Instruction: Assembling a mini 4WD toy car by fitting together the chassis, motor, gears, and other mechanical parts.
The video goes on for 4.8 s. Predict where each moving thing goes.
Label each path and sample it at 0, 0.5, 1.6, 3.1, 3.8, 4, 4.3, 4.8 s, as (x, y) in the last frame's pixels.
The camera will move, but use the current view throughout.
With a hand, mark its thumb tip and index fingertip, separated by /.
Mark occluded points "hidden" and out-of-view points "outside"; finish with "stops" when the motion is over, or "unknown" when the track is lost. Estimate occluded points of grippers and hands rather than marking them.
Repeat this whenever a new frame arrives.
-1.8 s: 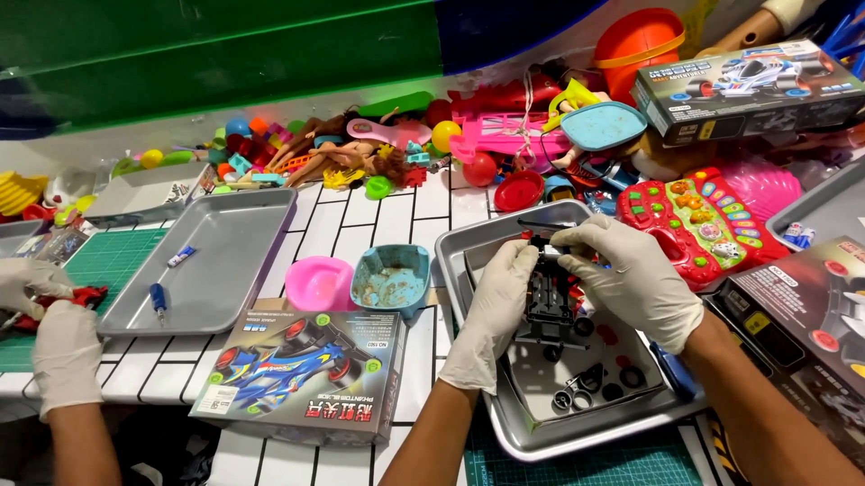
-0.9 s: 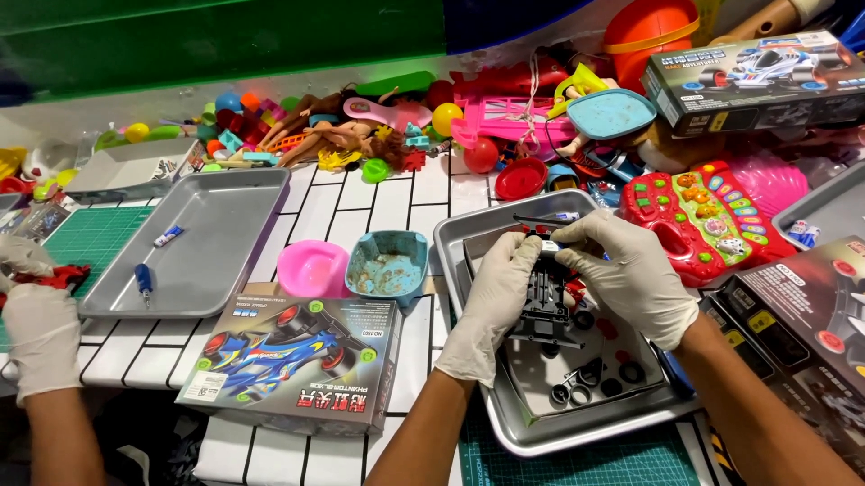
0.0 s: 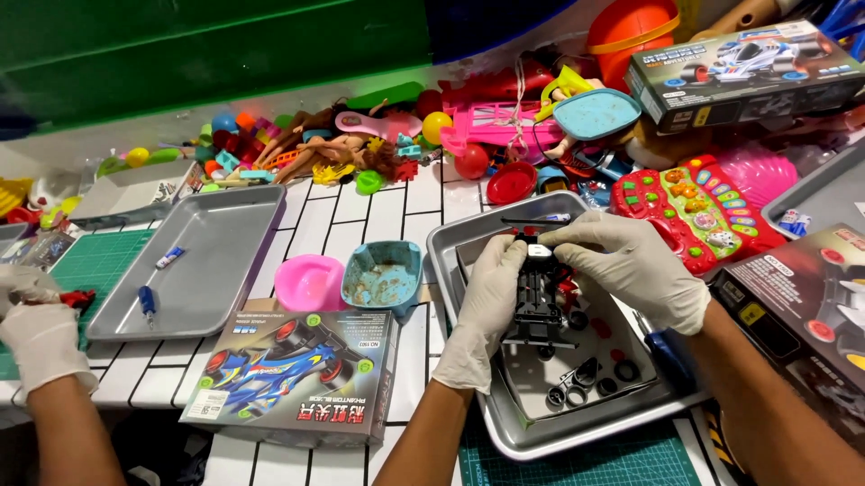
black toy car chassis: (537, 292) (536, 292) (528, 285) (534, 282) (550, 271) (552, 269) (552, 271) (535, 268)
small silver motor: (538, 251) (535, 255) (523, 250) (530, 247) (552, 246) (554, 244) (550, 245) (528, 228)
left hand: (517, 244)/(530, 250) (544, 252)/(544, 249) (534, 241)/(528, 235) (542, 247)/(546, 228) (539, 244)/(548, 239) (545, 241)/(551, 235) (547, 252)/(554, 238) (531, 239)/(527, 223)
right hand: (550, 248)/(545, 238) (550, 257)/(545, 245) (540, 253)/(539, 239) (580, 220)/(589, 206) (560, 242)/(585, 213) (564, 238)/(586, 214) (560, 239)/(583, 214) (558, 231)/(576, 212)

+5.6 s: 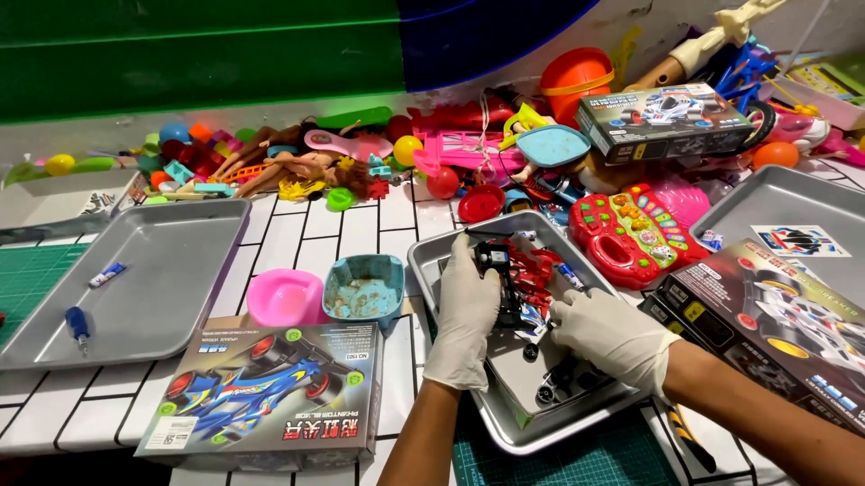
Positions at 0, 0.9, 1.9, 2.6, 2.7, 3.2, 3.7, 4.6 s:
black toy car chassis: (497, 279) (508, 303) (521, 322) (536, 329) stops
red car body shell: (531, 271) (531, 271) (504, 257) (493, 251) stops
small green gear: hidden hidden hidden (529, 271) (529, 269) (512, 256) (510, 256) (520, 267)
left hand: (488, 271)/(466, 235) (495, 266)/(451, 241) (487, 263)/(472, 264) (533, 279)/(530, 273) (532, 277)/(531, 270) (512, 260)/(511, 263) (512, 262)/(511, 266) (519, 272)/(518, 279)
right hand: (553, 343)/(552, 338) (557, 320)/(566, 306) (542, 287)/(547, 284) (537, 276)/(537, 268) (536, 274)/(535, 264) (536, 276)/(526, 246) (535, 284)/(524, 228) (535, 276)/(532, 272)

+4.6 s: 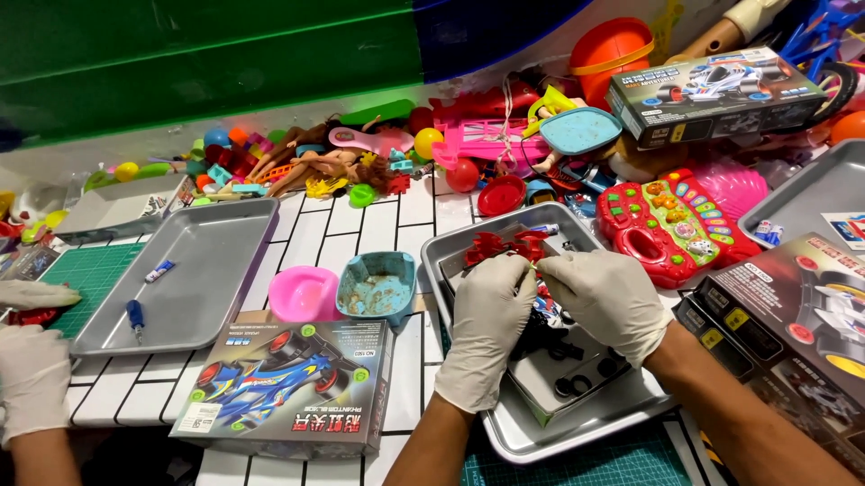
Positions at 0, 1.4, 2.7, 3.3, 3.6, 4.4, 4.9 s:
black toy car chassis: (543, 337) (529, 316) (534, 291) (532, 287) (532, 285) (520, 273) (533, 279)
small silver motor: hidden (515, 286) hidden (533, 257) (535, 256) (521, 245) (538, 255)
thin metal axle: (539, 269) hidden hidden hidden hidden (502, 240) (509, 254)
left hand: (530, 272)/(529, 279) (479, 274)/(476, 279) (530, 255)/(530, 233) (520, 262)/(518, 226) (520, 261)/(513, 225) (506, 248)/(495, 224) (519, 254)/(508, 228)
right hand: (550, 275)/(546, 272) (541, 317)/(544, 313) (545, 264)/(541, 253) (558, 256)/(549, 245) (560, 255)/(550, 246) (574, 238)/(579, 222) (552, 245)/(548, 239)

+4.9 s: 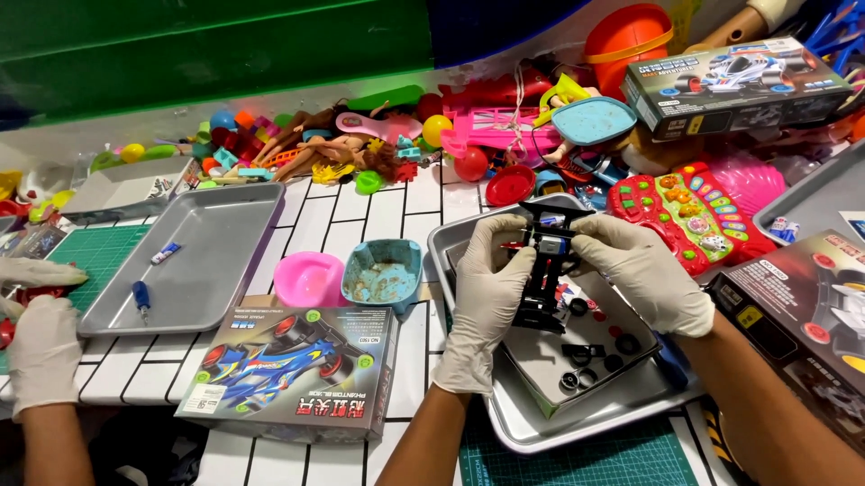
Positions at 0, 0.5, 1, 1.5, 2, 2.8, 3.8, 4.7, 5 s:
black toy car chassis: (546, 269) (557, 267) (558, 266) (555, 266) (499, 249) (468, 237) (533, 263) stops
small silver motor: (550, 244) (556, 246) (555, 243) (553, 243) (489, 220) (456, 211) (532, 237) stops
left hand: (531, 243)/(521, 217) (521, 247)/(524, 241) (524, 241)/(521, 234) (522, 239)/(520, 232) (468, 225)/(460, 223) (436, 218)/(428, 216) (511, 235)/(503, 226) (511, 233)/(503, 228) (514, 231)/(499, 221)
right hand: (564, 235)/(561, 228) (563, 234)/(563, 224) (574, 232)/(568, 217) (566, 234)/(568, 218) (560, 296)/(562, 284) (505, 329)/(491, 312) (567, 235)/(555, 216) (557, 230)/(553, 207) (554, 231)/(553, 203)

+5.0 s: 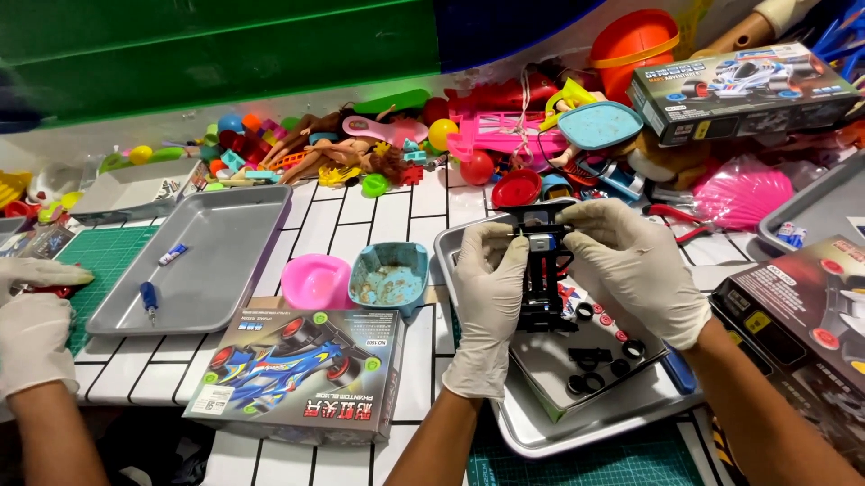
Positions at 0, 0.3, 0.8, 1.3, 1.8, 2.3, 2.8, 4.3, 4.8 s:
black toy car chassis: (542, 269) (498, 252) (494, 246) (530, 229) (564, 260) (518, 219) (499, 224) (490, 219) (502, 221)
small silver motor: (541, 242) (481, 227) (469, 223) (505, 219) hidden hidden hidden hidden hidden
black toy wheel: (565, 232) (492, 207) (476, 203) hidden hidden hidden hidden hidden hidden
black toy wheel with tire: (576, 383) (576, 383) (570, 354) (597, 243) (587, 210) (632, 190) (550, 253) hidden (565, 254)
left hand: (519, 234)/(504, 225) (464, 232)/(451, 228) (449, 234)/(416, 226) (453, 223)/(490, 216) (559, 278)/(558, 249) (516, 243)/(503, 221) (516, 244)/(502, 212) (501, 242)/(485, 211) (511, 243)/(487, 210)
right hand: (560, 235)/(558, 207) (559, 370)/(568, 357) (571, 374)/(571, 373) (608, 231)/(588, 238) (594, 203)/(582, 202) (634, 198)/(642, 174) (560, 258)/(555, 251) (577, 267)/(568, 257) (574, 267)/(559, 242)

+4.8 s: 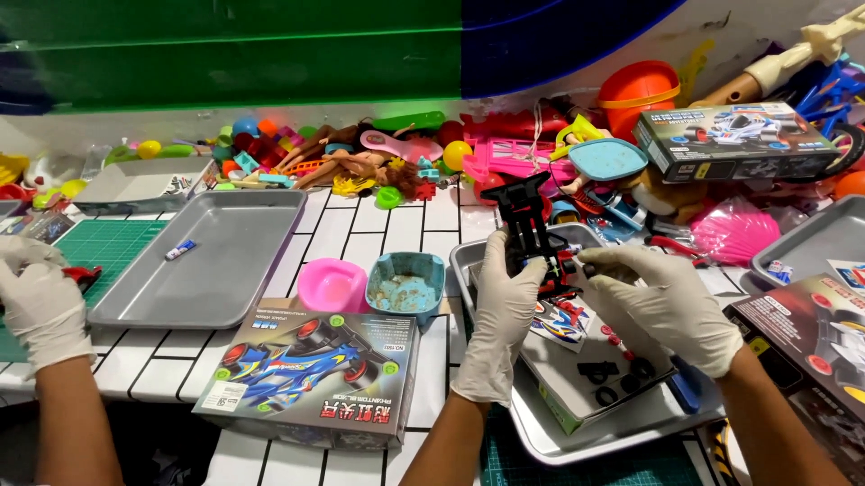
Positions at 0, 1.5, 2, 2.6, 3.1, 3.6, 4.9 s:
black toy car chassis: (531, 235) (514, 232) (493, 241) (614, 255) (589, 317) (566, 329) (561, 306)
small silver motor: hidden hidden (516, 252) (643, 249) (621, 288) (583, 301) (563, 275)
black toy wheel with tire: (589, 270) hidden hidden (674, 249) (652, 304) (607, 302) (590, 269)
left hand: (540, 256)/(515, 224) (533, 253)/(513, 228) (498, 246)/(486, 238) (559, 312)/(596, 265) (553, 297)/(582, 264) (580, 290)/(581, 284) (575, 268)/(559, 259)
right hand: (596, 283)/(582, 259) (609, 297)/(602, 286) (599, 346)/(593, 341) (678, 231)/(649, 251) (664, 251)/(640, 278) (630, 267)/(618, 264) (593, 284)/(591, 253)

